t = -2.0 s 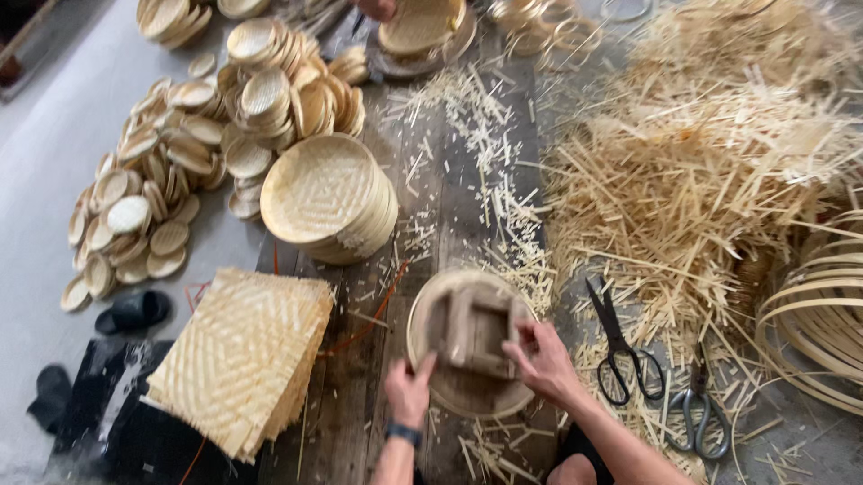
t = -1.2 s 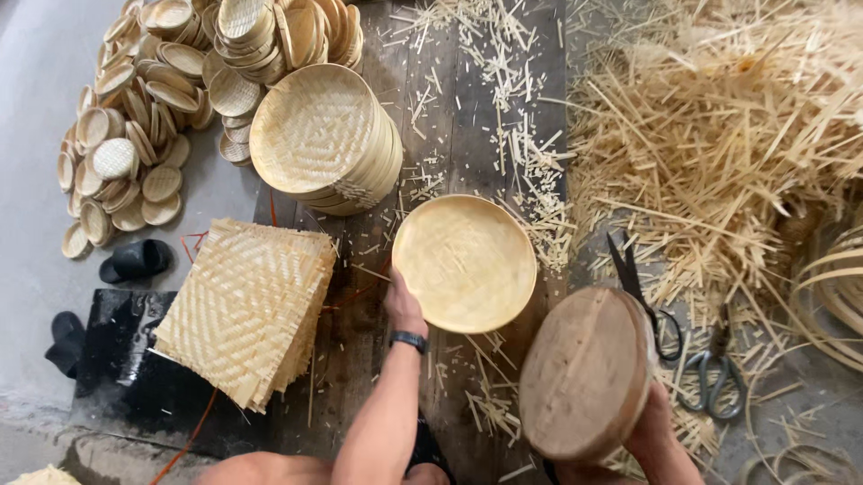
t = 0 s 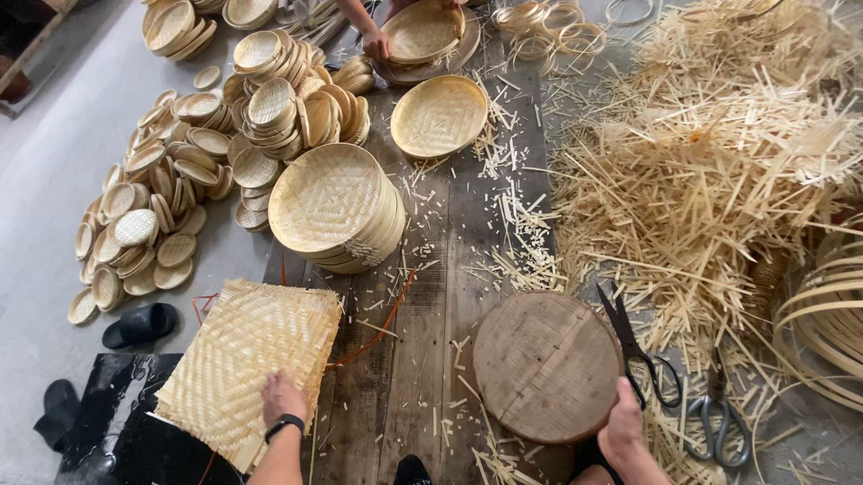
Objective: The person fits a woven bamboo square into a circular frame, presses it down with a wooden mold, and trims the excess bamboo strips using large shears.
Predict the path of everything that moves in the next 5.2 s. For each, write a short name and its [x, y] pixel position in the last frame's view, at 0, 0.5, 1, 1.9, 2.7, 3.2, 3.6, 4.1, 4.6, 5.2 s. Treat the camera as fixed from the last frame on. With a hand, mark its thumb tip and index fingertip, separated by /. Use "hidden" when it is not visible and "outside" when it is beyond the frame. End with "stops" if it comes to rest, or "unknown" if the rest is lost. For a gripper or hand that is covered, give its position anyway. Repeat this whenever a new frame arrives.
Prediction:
round wooden mold: [546, 366] [503, 332] hidden hidden hidden hidden hidden hidden hidden hidden
woven bamboo square: [248, 366] [213, 345] [510, 359] [515, 342] [519, 350] [487, 365] [505, 353] stops
circular bamboo hoop frame: hidden hidden hidden hidden hidden outside [774, 459] [534, 350] [519, 357] [523, 335]
left hand: [311, 390]/[277, 367] [238, 335]/[236, 337] [497, 440]/[514, 425] [442, 354]/[431, 354] [449, 367]/[435, 358] [427, 376]/[411, 365] [507, 347]/[485, 309] [404, 302]/[426, 324] [412, 324]/[418, 349] [411, 333]/[419, 357]
right hand: [621, 374]/[600, 363] [562, 381]/[556, 391] [593, 376]/[578, 377] [510, 395]/[511, 350] [520, 400]/[519, 356] outside outside [637, 274]/[639, 335] [635, 319]/[631, 361] [654, 345]/[631, 364]

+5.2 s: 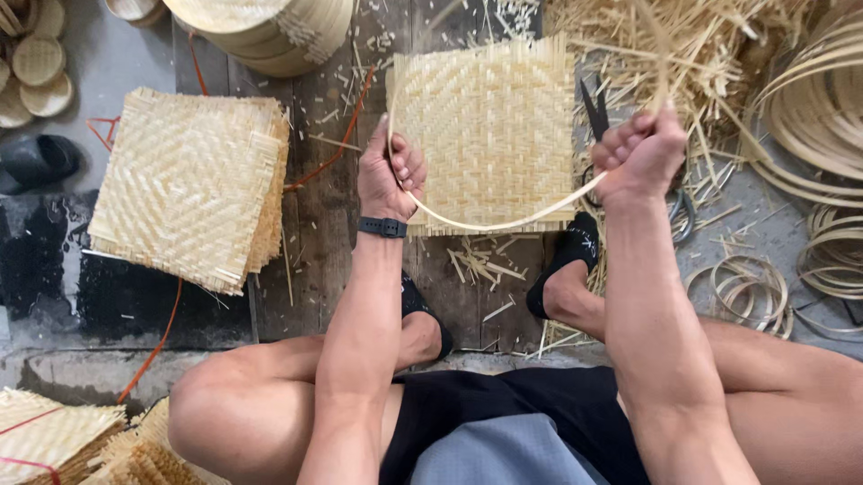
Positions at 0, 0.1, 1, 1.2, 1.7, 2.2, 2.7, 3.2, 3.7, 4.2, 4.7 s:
woven bamboo square: [483, 137] [483, 137] [483, 137] [483, 137] [483, 137] [490, 132] [484, 120] [491, 130] [492, 127] [481, 157] [468, 147]
circular bamboo hoop frame: [529, 101] [532, 103] [489, 133] [487, 137] [487, 140] [492, 145] [484, 136] [492, 140] [491, 138] [481, 163] [481, 147]
left hand: [379, 116]/[394, 146] [392, 126]/[403, 153] [408, 157]/[400, 145] [410, 156]/[404, 147] [409, 163]/[405, 158] [470, 90]/[460, 66] [483, 62]/[480, 67] [486, 61]/[464, 97] [457, 45]/[460, 61] [392, 107]/[399, 116] [355, 148]/[365, 171]
right hand: [676, 101]/[647, 126] [681, 107]/[651, 127] [569, 136]/[574, 129] [566, 137]/[570, 131] [565, 143]/[567, 138] [454, 225]/[458, 167] [498, 98]/[501, 72] [538, 56]/[549, 56] [549, 73]/[545, 117] [567, 98]/[564, 125] [631, 118]/[660, 147]

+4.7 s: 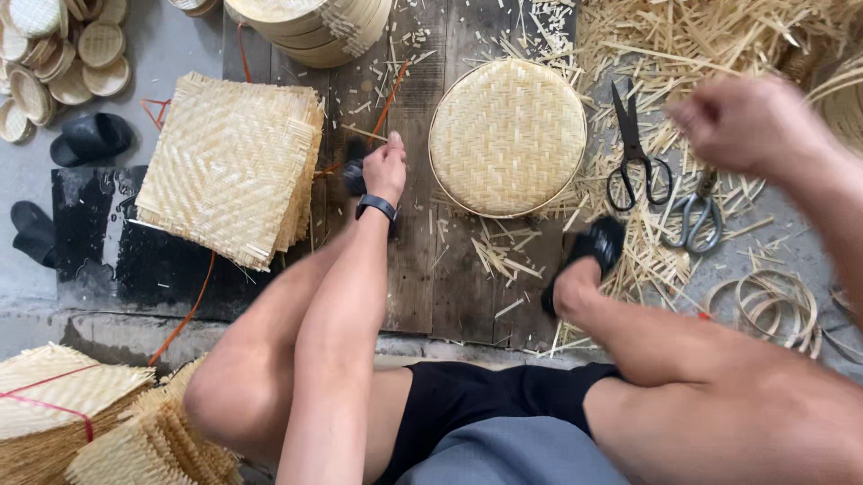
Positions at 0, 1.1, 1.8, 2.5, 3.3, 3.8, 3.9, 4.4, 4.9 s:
round wooden mold: hidden [524, 164] [516, 165] [509, 181] [516, 154] [526, 157] [526, 157] [526, 163] [515, 173]
woven bamboo square: [507, 137] [507, 137] [599, 149] [534, 226] [578, 184] [573, 200] [574, 198] [542, 210] [458, 119]
circular bamboo hoop frame: [507, 137] [507, 137] [523, 145] [515, 163] [523, 136] [535, 139] [535, 139] [537, 144] [526, 155]
large black shears: [632, 152] [644, 139] [642, 167] [586, 150] [617, 180] [638, 155] [629, 150] [620, 140] [610, 138]
left hand: [397, 136]/[404, 159] [458, 135]/[430, 136] [566, 175]/[530, 125] [530, 231]/[561, 176] [555, 182]/[558, 133] [550, 198]/[572, 148] [549, 198]/[572, 148] [532, 213]/[570, 173] [552, 198]/[528, 152]
right hand: [673, 113]/[702, 144] [625, 162]/[629, 162] [631, 200]/[658, 202] [579, 167]/[587, 188] [625, 203]/[641, 212] [646, 172]/[670, 179] [634, 174]/[665, 173] [625, 171]/[659, 163] [610, 170]/[650, 160]

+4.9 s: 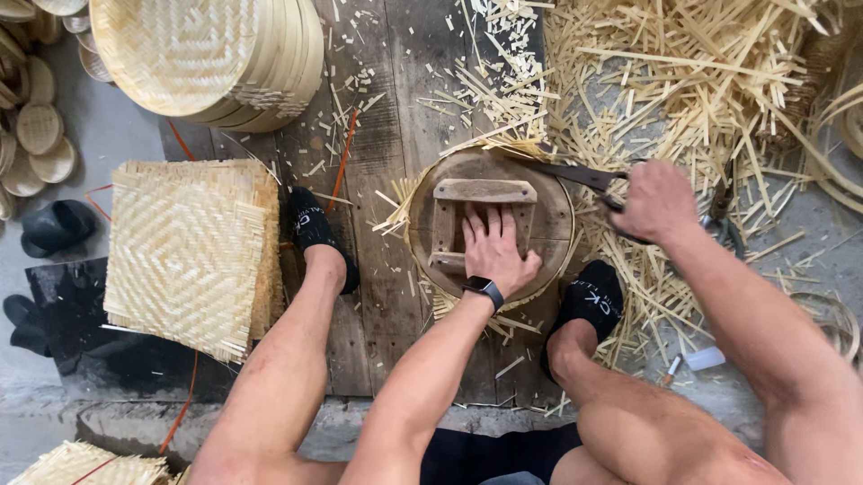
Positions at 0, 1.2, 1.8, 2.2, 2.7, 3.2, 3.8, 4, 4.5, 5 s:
round wooden mold: [489, 226] [487, 234] [478, 237] [478, 240] [474, 239] [475, 238] [485, 231] [489, 232] stops
woven bamboo square: [402, 209] [395, 248] [397, 197] [411, 180] [451, 153] [487, 147] [546, 163] hidden hidden hidden
circular bamboo hoop frame: [489, 226] [487, 234] [478, 237] [478, 240] [474, 239] [475, 238] [485, 231] [489, 232] stops
large black shears: [593, 179] [575, 178] [590, 192] [569, 187] [568, 186] [558, 185] [593, 189] [580, 184] [577, 178] [666, 161]
left hand: [532, 253]/[501, 202] [477, 289]/[513, 245] [521, 273]/[511, 208] [513, 285]/[520, 220] [481, 295]/[523, 247] [529, 264]/[493, 215] [507, 292]/[514, 234] [511, 291]/[519, 236] [484, 304]/[522, 251] [512, 246]/[496, 256]
right hand: [599, 209]/[644, 195] [597, 204]/[625, 193] [611, 204]/[632, 207] [594, 213]/[618, 200] [593, 204]/[614, 198] [585, 206]/[611, 204] [625, 207]/[645, 204] [594, 203]/[624, 189] [596, 206]/[624, 174] [663, 196]/[712, 187]

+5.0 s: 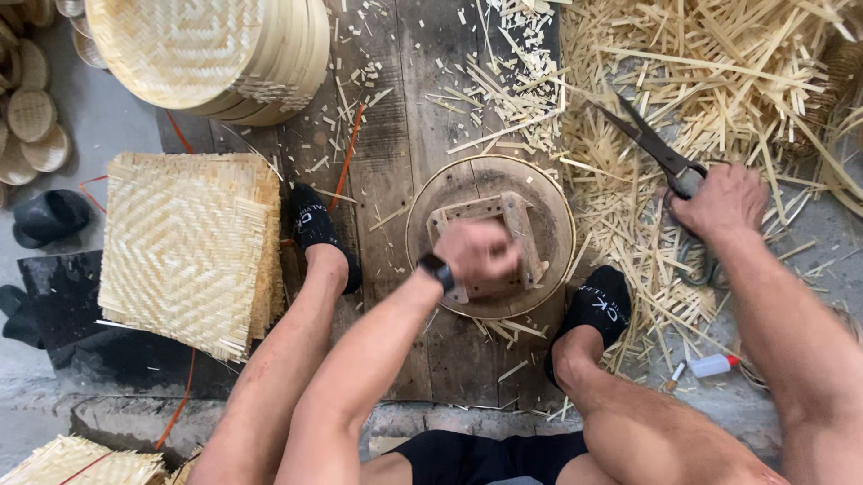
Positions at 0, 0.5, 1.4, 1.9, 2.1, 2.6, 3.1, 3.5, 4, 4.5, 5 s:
round wooden mold: [491, 237] [492, 245] [485, 240] [494, 226] [497, 197] [495, 209] [521, 207] [580, 267] [558, 210] [506, 218] [452, 225]
woven bamboo square: hidden hidden hidden hidden hidden hidden [505, 183] [449, 194] [450, 188] [453, 207] [426, 91]
circular bamboo hoop frame: [491, 237] [490, 242] [485, 238] [495, 224] [497, 194] [495, 207] [506, 183] [449, 194] [450, 188] [453, 207] [426, 92]
large black shears: [669, 162] [648, 189] stops
left hand: [512, 247]/[495, 257] [530, 167]/[515, 166] [422, 193]/[416, 191] [419, 248]/[418, 252] [438, 248]/[434, 253] [440, 264]/[430, 262] [471, 256]/[442, 222] [388, 211]/[379, 182] [336, 166]/[345, 179] [559, 241]/[535, 212] [392, 189]/[396, 186]
right hand: [665, 197]/[714, 188] [562, 225]/[566, 230] [561, 250]/[565, 250] [572, 240]/[576, 241] [574, 228]/[576, 223] [567, 242]/[578, 233] [512, 203]/[509, 177] [644, 251]/[614, 217] [567, 233]/[536, 233] [543, 277]/[547, 273] [555, 277]/[560, 276]

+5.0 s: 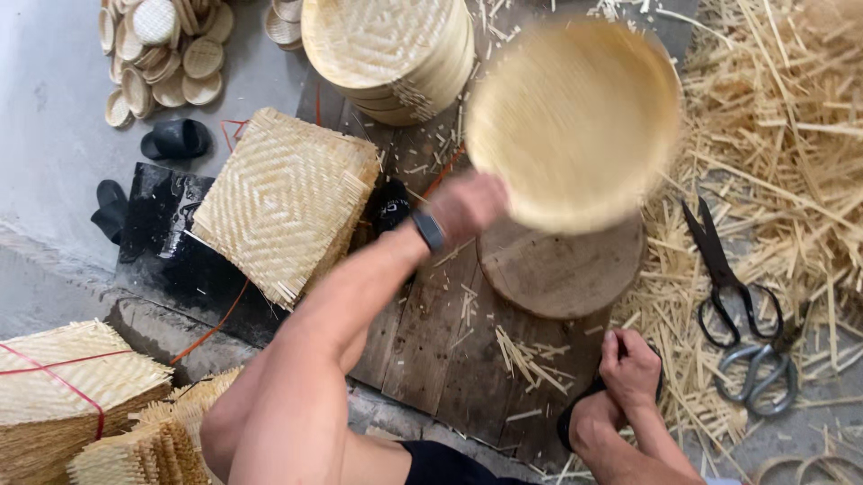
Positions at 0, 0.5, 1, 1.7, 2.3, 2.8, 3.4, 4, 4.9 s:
woven bamboo square: [573, 124] [371, 15] [342, 83] stops
circular bamboo hoop frame: [573, 124] [371, 15] [342, 83] stops
left hand: [501, 198]/[506, 196] [375, 99]/[391, 79] [406, 88]/[418, 53] [521, 112]/[504, 89] [517, 130]/[500, 113] [514, 132]/[504, 117] [512, 127]/[502, 109] [516, 122]/[505, 103] [397, 231]/[397, 188]
right hand: [609, 332]/[613, 334] [611, 343]/[616, 343] [610, 331]/[613, 330] [627, 129]/[637, 122] [606, 102]/[615, 70] [560, 104]/[573, 86] [568, 134]/[579, 96] [568, 124]/[580, 74] [783, 342]/[777, 302]

